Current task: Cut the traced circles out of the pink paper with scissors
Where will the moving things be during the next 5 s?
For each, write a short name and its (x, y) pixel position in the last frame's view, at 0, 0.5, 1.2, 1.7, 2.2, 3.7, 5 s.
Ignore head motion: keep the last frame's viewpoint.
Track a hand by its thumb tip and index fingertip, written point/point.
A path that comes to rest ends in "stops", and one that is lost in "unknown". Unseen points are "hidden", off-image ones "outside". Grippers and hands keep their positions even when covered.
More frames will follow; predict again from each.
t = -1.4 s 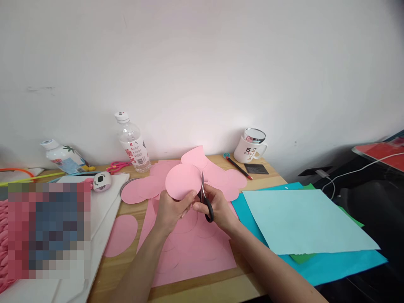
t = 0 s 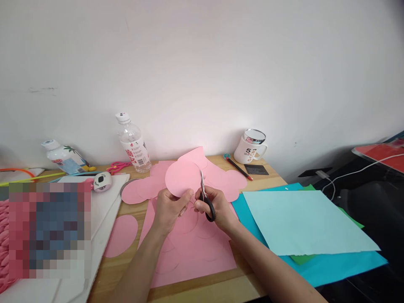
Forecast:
black-handled scissors: (206, 199) (206, 200) (206, 200) (206, 199) (206, 199) (215, 189) (221, 186)
pink paper circle: (183, 179) (183, 176) (185, 179) (184, 178) (184, 177) (143, 172) (139, 189)
pink sheet with traced circles and cut-out holes: (188, 205) (188, 205) (188, 205) (188, 205) (188, 205) (188, 205) (193, 182)
left hand: (193, 192)/(181, 207) (191, 188)/(183, 204) (193, 191)/(184, 209) (193, 191)/(182, 206) (191, 190)/(182, 203) (158, 178)/(160, 186) (195, 185)/(192, 191)
right hand: (191, 204)/(199, 203) (191, 203)/(200, 205) (191, 204)/(198, 199) (192, 203)/(199, 200) (191, 201)/(200, 203) (204, 185)/(207, 193) (216, 174)/(218, 183)

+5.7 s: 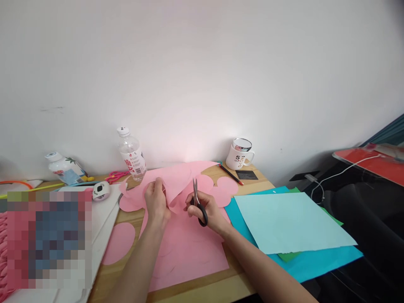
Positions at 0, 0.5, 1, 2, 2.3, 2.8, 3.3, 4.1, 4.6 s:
pink sheet with traced circles and cut-out holes: (177, 181) (160, 181) (170, 184) (171, 183) (171, 182) stops
left hand: (161, 176)/(161, 187) (181, 179)/(179, 194) (188, 192)/(176, 203) unknown
right hand: (187, 208)/(190, 207) (185, 214)/(186, 204) (183, 213)/(193, 210) (188, 205)/(187, 201) (189, 205)/(186, 199) (189, 204)/(187, 200) (189, 204)/(187, 200) (191, 203)/(191, 199) (191, 203)/(194, 203)

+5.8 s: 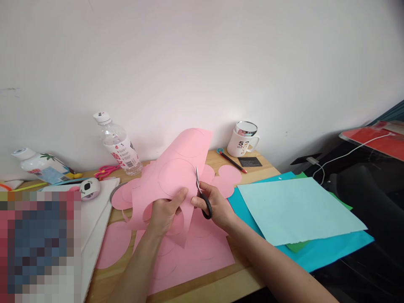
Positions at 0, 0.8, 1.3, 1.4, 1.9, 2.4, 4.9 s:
left hand: (189, 189)/(183, 199) (186, 185)/(182, 184) unknown

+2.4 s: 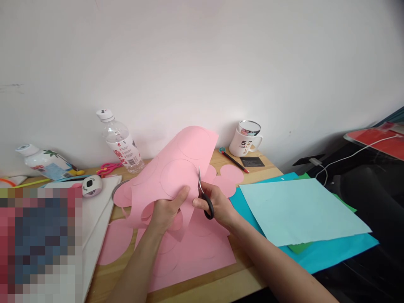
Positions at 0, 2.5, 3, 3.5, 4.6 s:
left hand: (190, 188)/(179, 175) (193, 186)/(181, 176) (191, 191)/(181, 184) (189, 191)/(185, 189) (184, 195)/(180, 198)
right hand: (190, 204)/(199, 200) (189, 202)/(198, 204) (191, 206)/(193, 192) (191, 205)/(196, 197) (192, 208)/(200, 203)

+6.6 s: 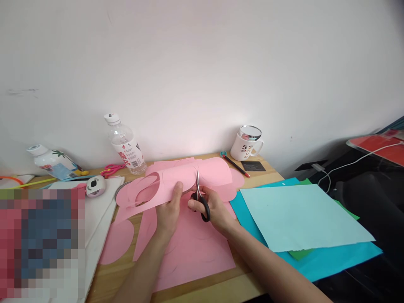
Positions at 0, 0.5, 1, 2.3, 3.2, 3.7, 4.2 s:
left hand: (181, 182)/(179, 178) (184, 184)/(178, 178) (184, 184)/(179, 178) (181, 184)/(178, 181) (187, 186)/(187, 183) stops
right hand: (187, 204)/(192, 196) (189, 202)/(194, 197) (191, 201)/(196, 200) (191, 199)/(198, 206) stops

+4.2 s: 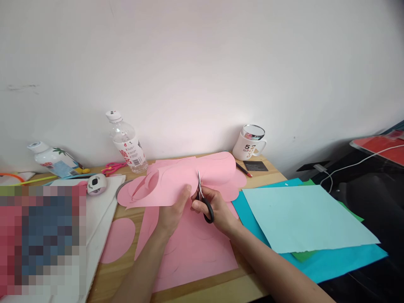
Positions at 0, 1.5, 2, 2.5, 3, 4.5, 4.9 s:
pink sheet with traced circles and cut-out holes: (186, 177) (189, 174) (190, 174) (190, 173) (191, 171) (193, 172) (195, 163)
left hand: (190, 187)/(187, 180) (190, 187)/(179, 175) stops

